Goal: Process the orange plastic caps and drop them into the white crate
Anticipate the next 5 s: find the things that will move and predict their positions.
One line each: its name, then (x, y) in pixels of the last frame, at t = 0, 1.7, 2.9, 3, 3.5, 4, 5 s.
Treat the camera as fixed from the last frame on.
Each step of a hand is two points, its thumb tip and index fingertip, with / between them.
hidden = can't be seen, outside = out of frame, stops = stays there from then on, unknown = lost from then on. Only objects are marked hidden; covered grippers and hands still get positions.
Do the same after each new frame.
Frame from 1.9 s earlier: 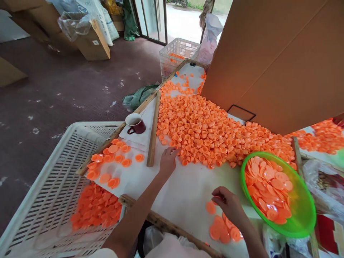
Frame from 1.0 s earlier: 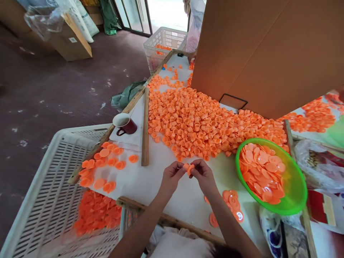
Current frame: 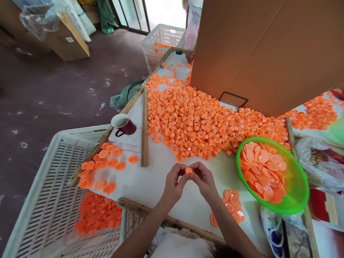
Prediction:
small orange plastic cap: hidden hidden (170, 149) (170, 149) (185, 165) (190, 163) (190, 170)
flat orange plastic disc: hidden (210, 198) (202, 183) (195, 177) (187, 169) (191, 165) (195, 171)
left hand: (189, 173)/(187, 173) (127, 162)/(120, 157) (170, 149)/(168, 149) (168, 148)/(167, 148) (185, 166)/(185, 167) (188, 171)/(192, 169) (190, 172)/(191, 173)
right hand: (190, 176)/(190, 169) (214, 169)/(213, 170) (201, 185)/(201, 184) (194, 179)/(195, 178) (187, 168)/(190, 169) (196, 166)/(192, 160) (194, 170)/(192, 164)

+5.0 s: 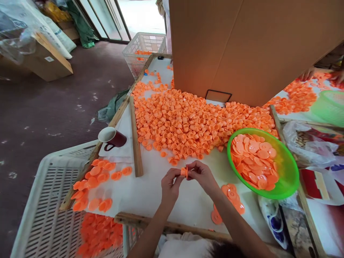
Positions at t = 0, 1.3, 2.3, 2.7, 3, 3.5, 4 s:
small orange plastic cap: (183, 172) (183, 173) (165, 176) hidden hidden hidden hidden
flat orange plastic disc: (187, 173) (183, 177) (163, 178) hidden hidden hidden hidden
small pile of orange discs: (228, 202) (228, 202) (228, 202) (228, 202) (221, 212) (213, 190) (211, 180)
left hand: (183, 175)/(185, 175) (183, 174)/(186, 174) (158, 175)/(157, 170) (121, 178)/(120, 171) (180, 168)/(185, 162) (172, 166)/(177, 163) (168, 164)/(169, 160)
right hand: (187, 172)/(185, 166) (185, 174)/(185, 173) (182, 184)/(179, 173) (220, 184)/(217, 177) (223, 192)/(220, 179) (212, 198)/(211, 180) (212, 174)/(209, 167)

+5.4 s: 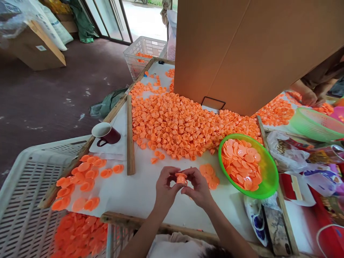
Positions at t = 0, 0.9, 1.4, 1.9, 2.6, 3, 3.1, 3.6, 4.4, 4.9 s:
flat orange plastic disc: (182, 182) (179, 175) (180, 178) hidden hidden hidden hidden hidden hidden hidden
small orange plastic cap: hidden hidden hidden hidden (159, 169) (176, 172) stops
flat orange plastic disc: hidden hidden hidden hidden (205, 178) (181, 177) (180, 175) (181, 176) (181, 175) (179, 174)
left hand: (185, 181)/(177, 171) (181, 180)/(177, 176) (179, 173)/(178, 172) (121, 174)/(113, 169) (157, 166)/(157, 166) (173, 168)/(175, 173) (175, 170)/(178, 175) (176, 171)/(179, 176) (182, 178)/(181, 175) unknown
right hand: (182, 193)/(184, 176) (179, 185)/(182, 177) (181, 183)/(181, 171) (202, 175)/(200, 172) (205, 174)/(205, 172) (184, 176)/(186, 173) (178, 176)/(181, 173) (181, 176)/(180, 173) stops

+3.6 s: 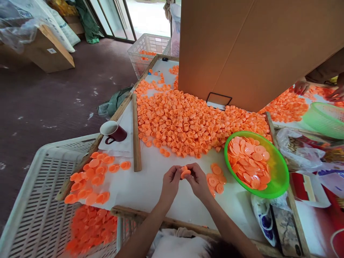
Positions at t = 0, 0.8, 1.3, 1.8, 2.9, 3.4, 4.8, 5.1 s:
small orange plastic cap: hidden hidden hidden hidden (179, 166) (184, 169) (182, 173) hidden
left hand: (181, 168)/(183, 173) (186, 175)/(186, 172) unknown
right hand: (186, 173)/(185, 170) (188, 173)/(188, 170) (186, 172)/(186, 168) (216, 173)/(212, 167) (183, 166)/(184, 165) (186, 170)/(184, 166) (183, 176)/(183, 171) (205, 173)/(204, 170)

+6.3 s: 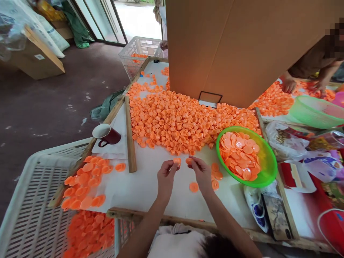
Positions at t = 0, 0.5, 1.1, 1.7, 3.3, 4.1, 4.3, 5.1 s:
small orange plastic cap: (177, 161) (181, 164) (184, 172) (187, 172) (119, 173) hidden hidden hidden
flat orange plastic disc: (189, 161) (184, 164) (186, 174) (187, 175) (119, 173) hidden hidden hidden
small orange plastic cap: hidden hidden hidden hidden hidden (155, 156) (158, 169) (175, 163)
flat orange plastic disc: (193, 187) (193, 187) (193, 187) (193, 187) (193, 187) (195, 187) (195, 181) (179, 164)
left hand: (176, 164)/(177, 164) (182, 170)/(183, 170) (182, 172)/(183, 176) (186, 175)/(187, 174) (127, 174)/(127, 173) (158, 156)/(155, 153) (162, 168)/(158, 165) (174, 165)/(172, 164)
right hand: (195, 163)/(191, 158) (186, 172)/(185, 160) (183, 178)/(185, 166) (187, 178)/(189, 172) (193, 172)/(192, 170) (197, 189)/(192, 184) (193, 183)/(192, 183) (178, 170)/(177, 159)

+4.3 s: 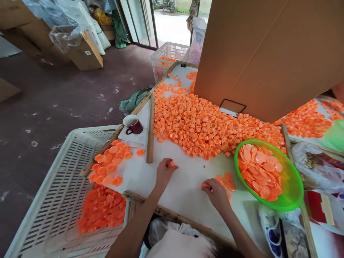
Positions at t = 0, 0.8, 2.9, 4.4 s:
small orange plastic cap: (172, 164) (190, 163) hidden hidden
flat orange plastic disc: (205, 186) (194, 162) hidden hidden
left hand: (176, 165)/(173, 161) (189, 164)/(187, 163) (143, 160)/(139, 156) (196, 165)/(194, 164)
right hand: (203, 187)/(202, 187) (192, 169)/(192, 159) (223, 183)/(221, 176) (203, 168)/(201, 162)

